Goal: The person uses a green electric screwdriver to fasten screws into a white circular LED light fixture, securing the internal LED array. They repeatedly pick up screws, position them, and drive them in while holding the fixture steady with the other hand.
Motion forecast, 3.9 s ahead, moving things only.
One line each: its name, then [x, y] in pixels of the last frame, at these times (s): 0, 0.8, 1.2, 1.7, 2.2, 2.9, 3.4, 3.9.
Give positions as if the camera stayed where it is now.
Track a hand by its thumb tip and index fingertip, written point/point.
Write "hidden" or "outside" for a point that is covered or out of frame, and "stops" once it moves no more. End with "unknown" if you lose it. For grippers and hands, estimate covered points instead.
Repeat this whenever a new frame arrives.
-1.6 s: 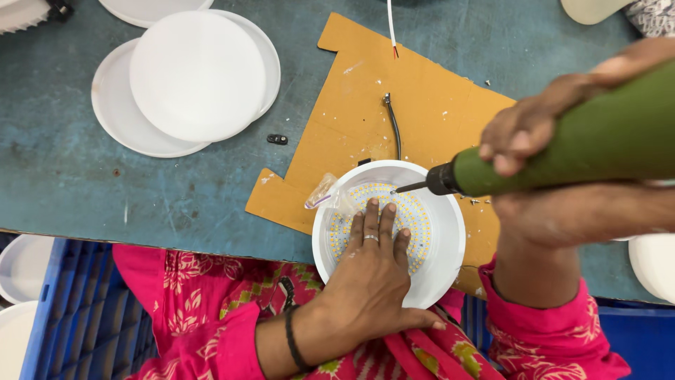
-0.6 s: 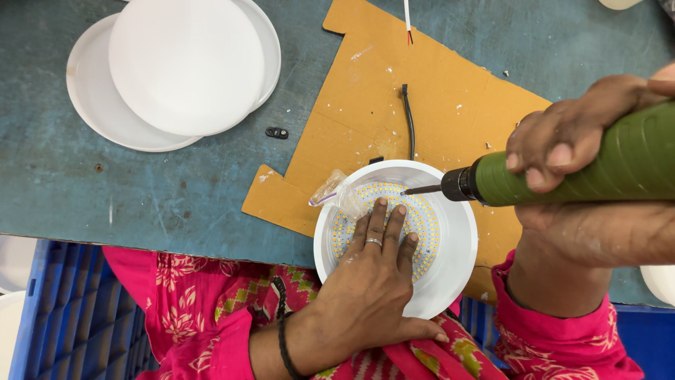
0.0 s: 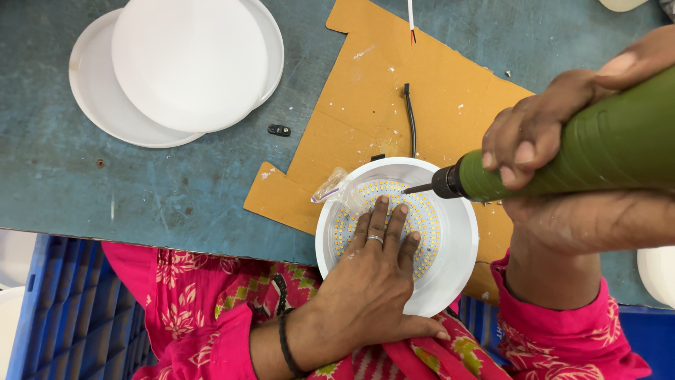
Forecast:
green electric screwdriver: [570, 148] [569, 120] [582, 149] [587, 138] [609, 191] [645, 143] hidden hidden
small clear plastic bag: [337, 190] [337, 190] [337, 190] [337, 190] [305, 183] stops
small silver screw: [403, 192] [406, 193] [399, 192] [398, 193] [450, 187] [512, 168] hidden hidden
left hand: [443, 340]/[406, 233] [434, 337]/[407, 236] [446, 343]/[403, 229] [449, 340]/[400, 228] [383, 205]/[378, 206] [442, 325]/[410, 232] [396, 280]/[398, 209] [375, 288]/[400, 218]
right hand: outside/[599, 109] outside/[548, 92] outside/[589, 106] outside/[571, 114] outside [667, 128]/outside [438, 237]/[467, 188] [437, 244]/[458, 200]

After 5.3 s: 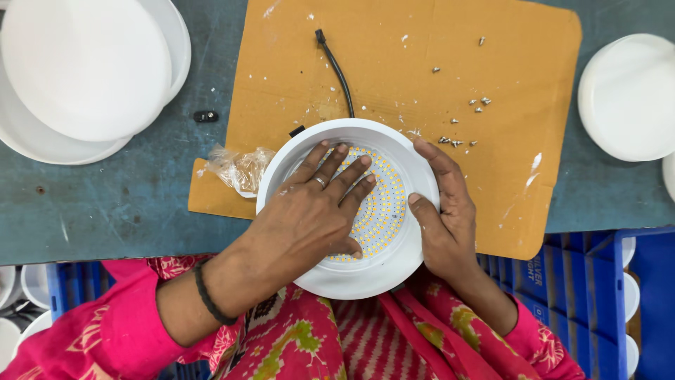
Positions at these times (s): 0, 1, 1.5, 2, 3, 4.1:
green electric screwdriver: hidden hidden outside outside [597, 236] [592, 216]
left hand: [351, 255]/[364, 179] [427, 116]/[437, 113] [422, 125]/[423, 126] [429, 155]/[419, 146] [408, 212]/[400, 198] [388, 228]/[401, 199]
right hand: [413, 199]/[422, 147] [564, 168]/[609, 126] outside outside outside outside/[598, 153]

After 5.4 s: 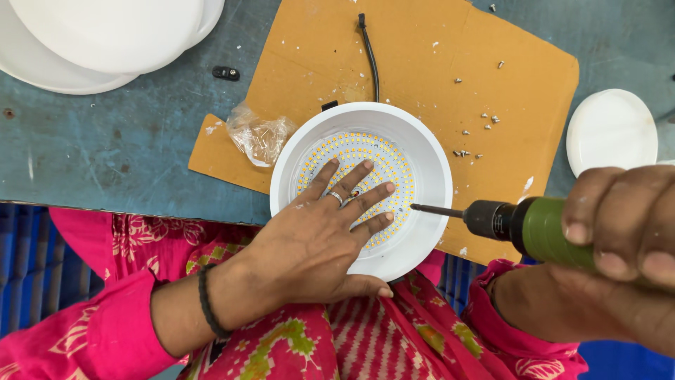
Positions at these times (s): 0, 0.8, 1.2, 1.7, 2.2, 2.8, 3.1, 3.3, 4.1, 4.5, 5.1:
green electric screwdriver: [559, 234] [563, 238] [566, 241] [583, 248] [604, 263] [588, 265] [587, 267] [583, 264] [603, 245] [600, 238] [601, 219]
small silver screw: [401, 209] [401, 209] [401, 209] hidden hidden [411, 223] [409, 222] [409, 218] [404, 205] [404, 203] [400, 209]
left hand: [385, 298]/[382, 216] [386, 317]/[386, 208] [390, 303]/[388, 208] [362, 226]/[353, 221] [406, 226]/[399, 213] [408, 238]/[406, 216] [405, 235]/[404, 215] [407, 230]/[407, 214] [389, 223]/[401, 160] [386, 223]/[390, 158] [379, 231]/[403, 171]
right hand: [657, 274]/[659, 277] outside/[654, 283] [654, 280]/[656, 281] [630, 277]/outside [639, 297]/outside outside outside outside outside/[662, 183] outside/[651, 180] outside

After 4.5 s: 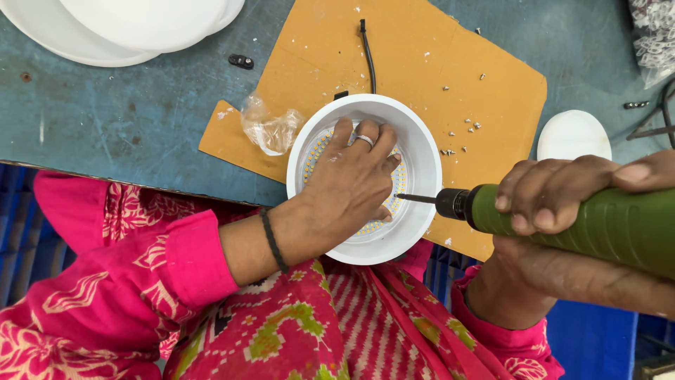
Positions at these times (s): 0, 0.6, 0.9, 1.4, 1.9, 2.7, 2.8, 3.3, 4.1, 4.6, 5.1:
green electric screwdriver: [564, 222] [565, 202] [555, 213] [590, 190] [609, 87] hidden hidden hidden hidden hidden hidden
white round LED light fixture: [364, 178] [360, 181] [361, 183] [360, 188] [359, 183] [356, 191] [356, 189] [366, 188] [375, 190] stops
small silver screw: [395, 195] [394, 197] [395, 196] [440, 178] hidden hidden hidden hidden hidden hidden hidden
left hand: [376, 217]/[382, 156] [370, 224]/[394, 168] [375, 224]/[396, 164] [377, 225]/[393, 164] [372, 230]/[382, 184] [319, 138]/[317, 103] [318, 138]/[314, 103] [326, 138]/[320, 105] [331, 143]/[331, 112] [331, 144]/[329, 115] [332, 138]/[331, 103]
right hand: outside/[605, 178] outside/[622, 146] outside/[614, 189] [665, 258]/[629, 198] [573, 122]/[607, 76] [373, 243]/[299, 216] [370, 241]/[298, 215] [361, 242]/[305, 201] [343, 243]/[322, 187] [334, 238]/[324, 183] [358, 227]/[338, 174]

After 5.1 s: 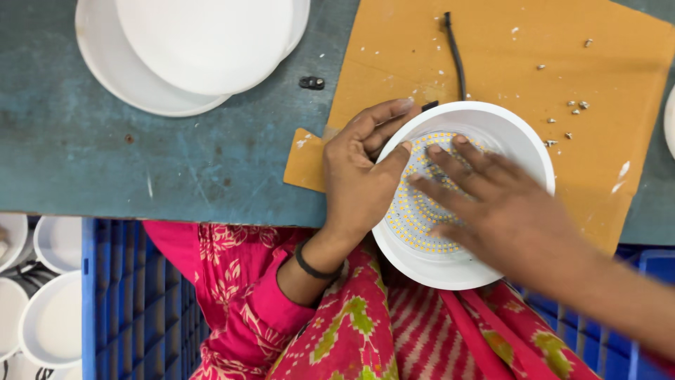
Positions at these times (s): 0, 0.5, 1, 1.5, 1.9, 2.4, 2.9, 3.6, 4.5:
white round LED light fixture: [462, 195] [464, 197] [465, 199] [464, 202] [464, 205] [460, 207] [457, 210] [458, 210] [438, 204]
left hand: [408, 143]/[403, 105] [409, 155]/[406, 124] [408, 154]/[405, 129] [407, 158]/[404, 136] [400, 166]/[391, 145] [393, 171]/[376, 155] [387, 176]/[370, 162] [385, 179]/[368, 171] [471, 135]/[479, 118]
right hand: [442, 233]/[414, 180] [461, 235]/[408, 191] [449, 240]/[411, 180] [435, 243]/[414, 175] [429, 243]/[416, 173] [420, 244]/[422, 173] [412, 243]/[419, 172] [423, 251]/[412, 181] [499, 245]/[500, 239]

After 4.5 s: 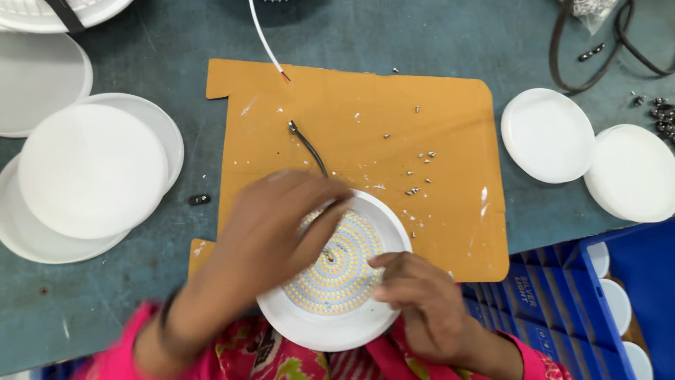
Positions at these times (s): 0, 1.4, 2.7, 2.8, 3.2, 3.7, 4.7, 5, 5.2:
green electric screwdriver: hidden [416, 57] [497, 167] [494, 164] [460, 118] [447, 103] [535, 120] [568, 126] [536, 129]
white round LED light fixture: [333, 269] [338, 258] [345, 256] [346, 256] [348, 249] [347, 251] [340, 258] stops
left hand: [331, 209]/[332, 196] [366, 247]/[359, 236] [359, 232]/[343, 231] [359, 227]/[345, 224] [350, 227]/[340, 202] [350, 229]/[337, 205] [363, 149]/[366, 146] [375, 152]/[378, 147] [392, 130]/[387, 130]
right hand: [394, 291]/[381, 289] [558, 0]/outside outside/[530, 94] outside/[516, 90] [622, 176]/[447, 74] [598, 151]/[429, 67] outside/[596, 54] outside/[626, 83] [618, 118]/[597, 113]

